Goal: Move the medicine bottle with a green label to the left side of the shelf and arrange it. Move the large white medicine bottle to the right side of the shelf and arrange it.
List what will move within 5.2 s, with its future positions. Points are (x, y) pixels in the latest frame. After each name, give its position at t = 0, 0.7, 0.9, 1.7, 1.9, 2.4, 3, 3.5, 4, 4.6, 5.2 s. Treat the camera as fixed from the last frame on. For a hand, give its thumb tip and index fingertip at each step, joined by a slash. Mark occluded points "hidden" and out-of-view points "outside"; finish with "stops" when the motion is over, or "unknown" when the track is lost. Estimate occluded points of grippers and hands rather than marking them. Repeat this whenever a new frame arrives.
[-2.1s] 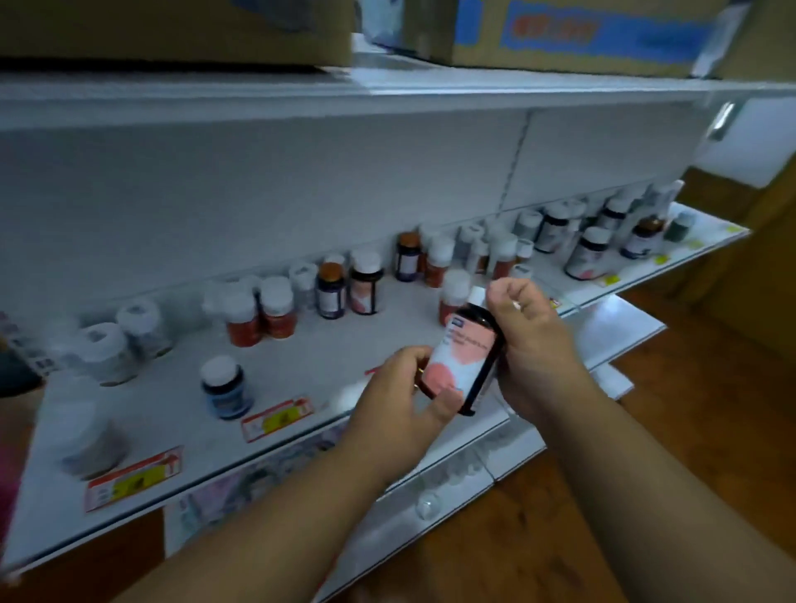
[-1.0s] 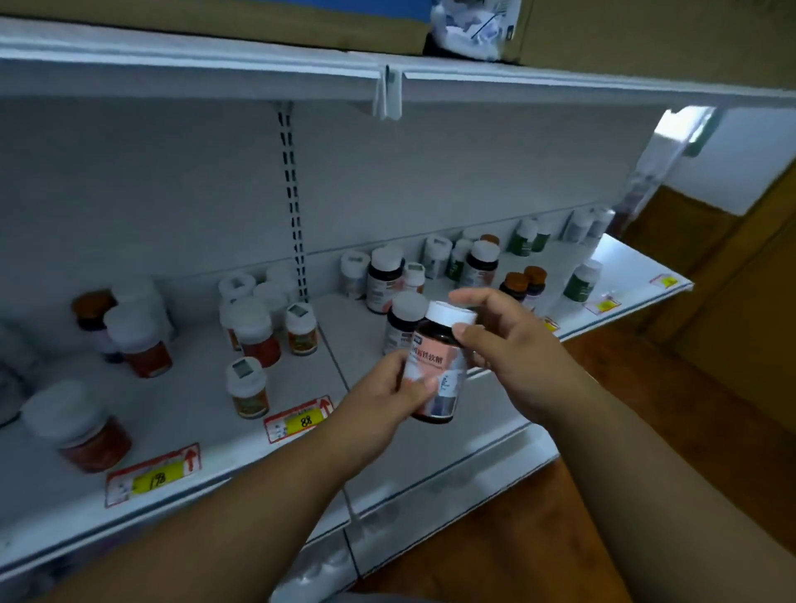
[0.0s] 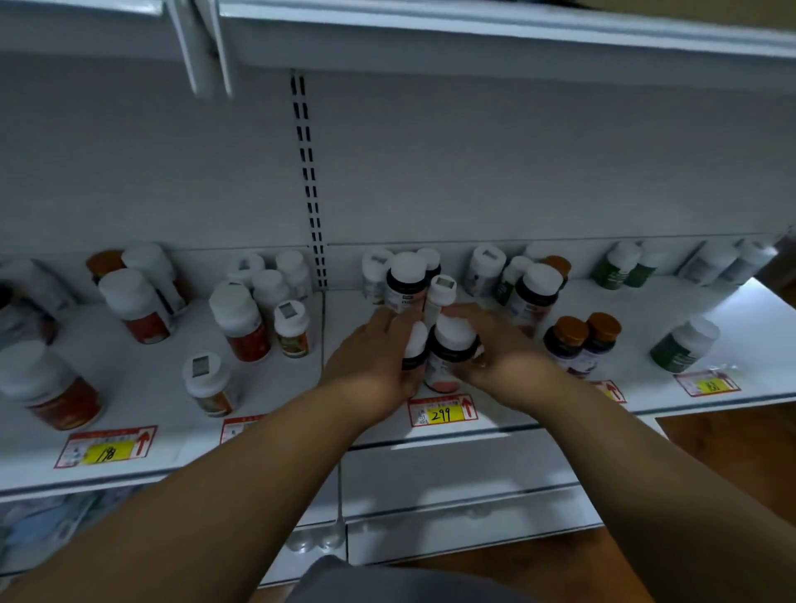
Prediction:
small white bottle with green label: (644, 265) (644, 265) (644, 265) (649, 267) (661, 266) (739, 309) (714, 335) (729, 339) (729, 339) (718, 334) (716, 335)
small white bottle with green label: (616, 265) (616, 265) (616, 265) (616, 265) (616, 265) (616, 265) (616, 265) (616, 265) (652, 275) (732, 337) (743, 338)
left hand: (423, 365)/(417, 311) (458, 342)/(431, 283) (515, 326)/(486, 278) (711, 282)/(686, 258) (707, 292)/(688, 268) (716, 355)/(700, 303) (698, 356)/(681, 326) (742, 348)/(702, 292) (733, 347)/(694, 295) (737, 342)/(704, 304) (795, 309)/(735, 268)
right hand: (449, 361)/(448, 303) (476, 326)/(475, 283) (548, 289)/(541, 273) (652, 259)/(653, 247) (664, 257)/(669, 241) (738, 286)/(744, 288) (711, 351)/(697, 305) (669, 246)/(655, 229) (673, 261)/(667, 245) (743, 334)/(733, 303) (762, 264)/(754, 248)

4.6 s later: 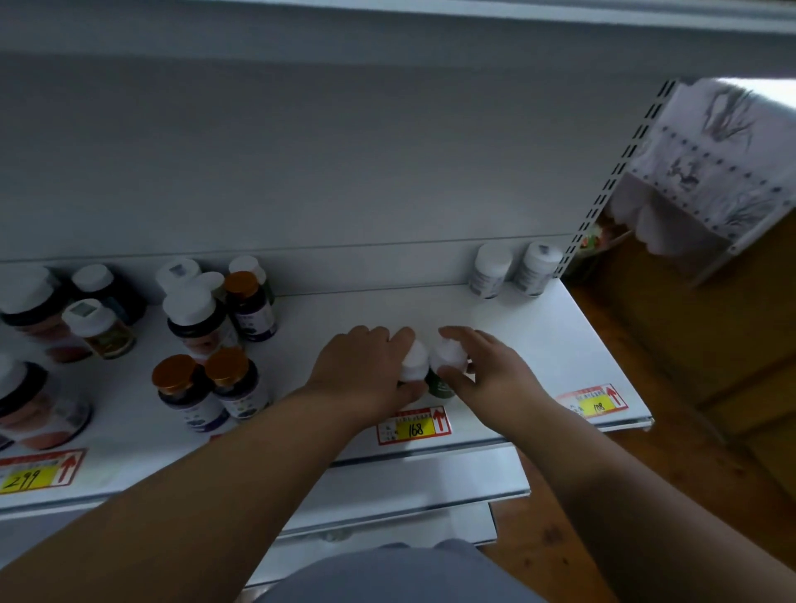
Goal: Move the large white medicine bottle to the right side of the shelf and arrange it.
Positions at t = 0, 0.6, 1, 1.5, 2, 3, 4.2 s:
large white bottle: (490, 270) (492, 268) (478, 281) (537, 284) (556, 356) (550, 352) (558, 361)
large white bottle: (537, 267) (537, 267) (537, 267) (537, 267) (537, 267) (533, 270) (590, 356)
left hand: (428, 378)/(411, 328) (466, 340)/(429, 285) (518, 296)/(482, 269) (596, 309)/(547, 283) (594, 398)/(548, 358) (590, 360)/(561, 309) (590, 362)/(558, 313)
right hand: (440, 366)/(441, 327) (484, 278)/(490, 257) (487, 279)/(488, 253) (570, 239)/(556, 249) (586, 368)/(565, 318) (531, 270)/(543, 251) (594, 350)/(579, 305)

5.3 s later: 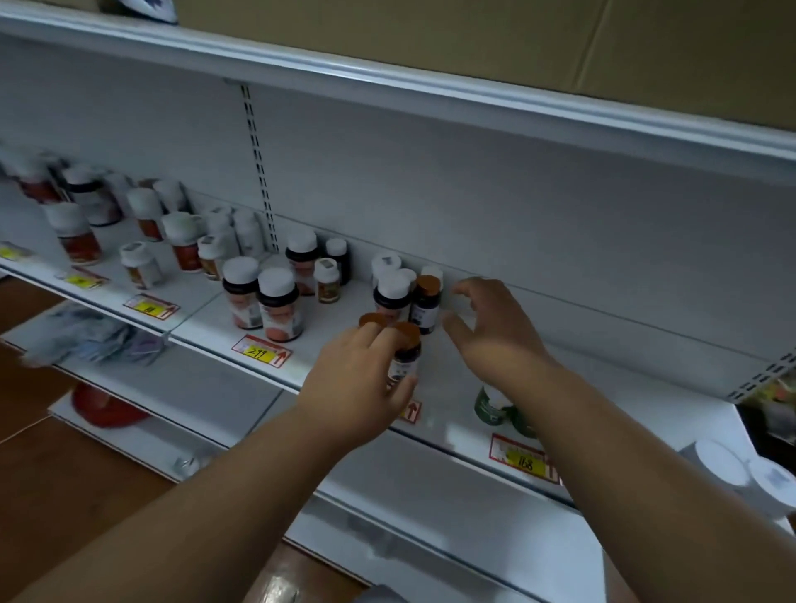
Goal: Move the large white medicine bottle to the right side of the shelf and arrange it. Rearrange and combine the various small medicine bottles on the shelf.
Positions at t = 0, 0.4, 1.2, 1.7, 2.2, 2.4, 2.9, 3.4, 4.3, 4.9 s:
dark bottle with pink label and white cap: (280, 305) (280, 305) (280, 305) (280, 305) (282, 306) (283, 306) (285, 307) (285, 302) (267, 295) (267, 295)
dark bottle with pink label and white cap: (393, 297) (393, 297) (393, 297) (393, 297) (368, 278) (330, 260) (311, 302) (303, 310) stops
dark bottle with orange cap: (425, 303) (419, 308) (428, 368) stops
small white bottle with orange and green label: (327, 280) (327, 280) (327, 280) (327, 280) (327, 280) (327, 280) (327, 280) (327, 280) (327, 254) (447, 336)
left hand: (416, 375)/(404, 344) (405, 338)/(395, 314) (409, 357)/(410, 329) (395, 322)/(397, 286) (333, 280)/(333, 258) (314, 270)/(317, 235) (279, 305)/(289, 271) (284, 303)/(289, 265) (275, 252)/(291, 215) (422, 345)/(426, 321)
right hand: (445, 312)/(449, 289) (418, 297)/(428, 288) (424, 355)/(432, 330) (420, 287)/(425, 271) (363, 250)/(382, 239) (323, 218)/(337, 211) (302, 285)/(311, 265) (284, 286)/(304, 279) (303, 200)/(317, 217) (425, 291)/(435, 273)

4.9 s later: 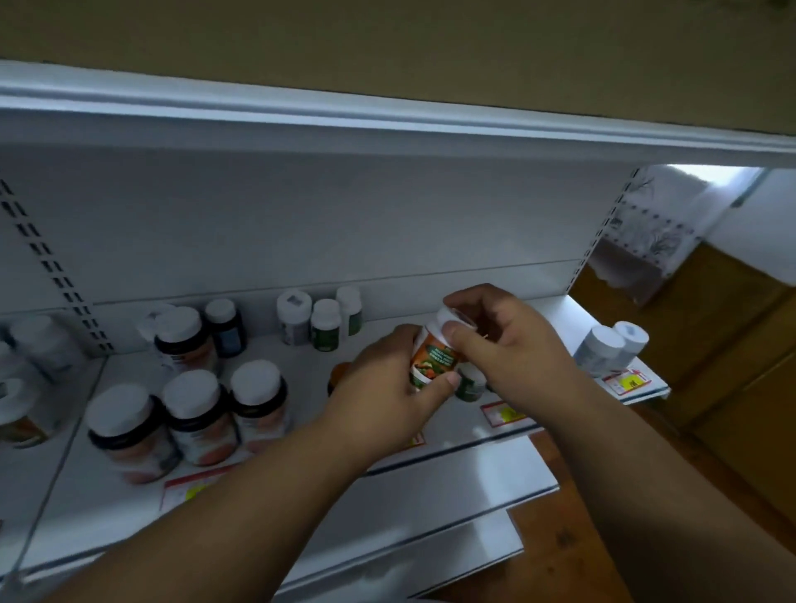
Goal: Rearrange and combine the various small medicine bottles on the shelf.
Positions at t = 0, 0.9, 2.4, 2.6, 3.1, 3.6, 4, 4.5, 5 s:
small white bottle with orange and green label: (438, 349) (74, 593) outside outside outside outside outside stops
small white bottle with orange and green label: (21, 413) (21, 413) (8, 410) (6, 419) outside outside stops
small white bottle with green label: (326, 324) (326, 324) (326, 324) (326, 324) (326, 324) (326, 324) (326, 324) (313, 332) (341, 316)
left hand: (455, 371)/(435, 347) outside outside outside outside outside (179, 384)/(183, 336) (255, 370)/(242, 345) (324, 357)/(304, 320)
right hand: (446, 321)/(444, 299) outside outside outside outside outside (262, 303)/(268, 295) (309, 321)/(309, 297) (357, 300)/(360, 285)

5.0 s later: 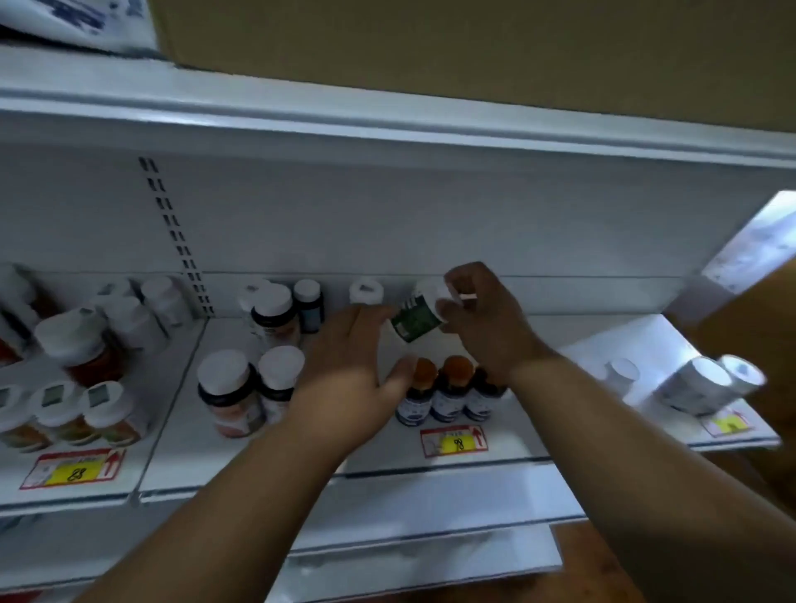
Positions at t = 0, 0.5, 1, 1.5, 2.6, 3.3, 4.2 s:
small white bottle with green label: (422, 312) (632, 338) (546, 353) (541, 356) hidden hidden hidden
small white bottle with green label: (425, 300) (425, 300) (425, 300) (425, 300) (417, 313) (586, 311) (568, 345)
left hand: (410, 355)/(391, 315) (629, 374)/(606, 332) (575, 413)/(563, 387) (584, 416)/(565, 383) (444, 344)/(432, 313) (598, 378)/(579, 344) (593, 384)/(556, 329)
right hand: (442, 300)/(447, 284) (656, 311)/(663, 300) (548, 347)/(548, 332) (551, 351)/(540, 342) (421, 289)/(421, 269) (597, 306)/(589, 286) (571, 341)/(556, 321)

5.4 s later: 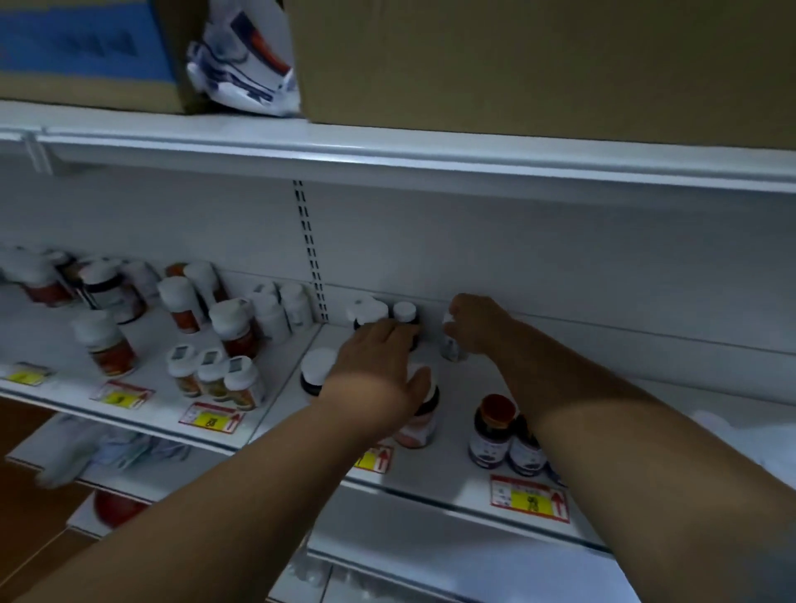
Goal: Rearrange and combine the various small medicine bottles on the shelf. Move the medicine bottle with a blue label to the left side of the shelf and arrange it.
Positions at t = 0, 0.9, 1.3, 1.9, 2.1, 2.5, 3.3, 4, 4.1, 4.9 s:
large white bottle: (454, 336) (614, 357) outside outside outside outside outside hidden hidden hidden
dark bottle with blue label: (405, 318) (405, 318) (405, 318) (405, 318) (405, 318) (405, 318) (405, 318) (405, 327) (404, 328) (419, 328)
left hand: (428, 363)/(411, 327) (603, 376)/(581, 332) outside outside outside outside (696, 480)/(636, 418) (380, 362)/(364, 336) (379, 354)/(361, 328) (327, 333)/(348, 302)
right hand: (445, 328)/(456, 318) (632, 330)/(623, 319) outside outside outside outside (727, 427)/(733, 401) (411, 313)/(417, 311) (411, 328)/(413, 331) (400, 285)/(388, 285)

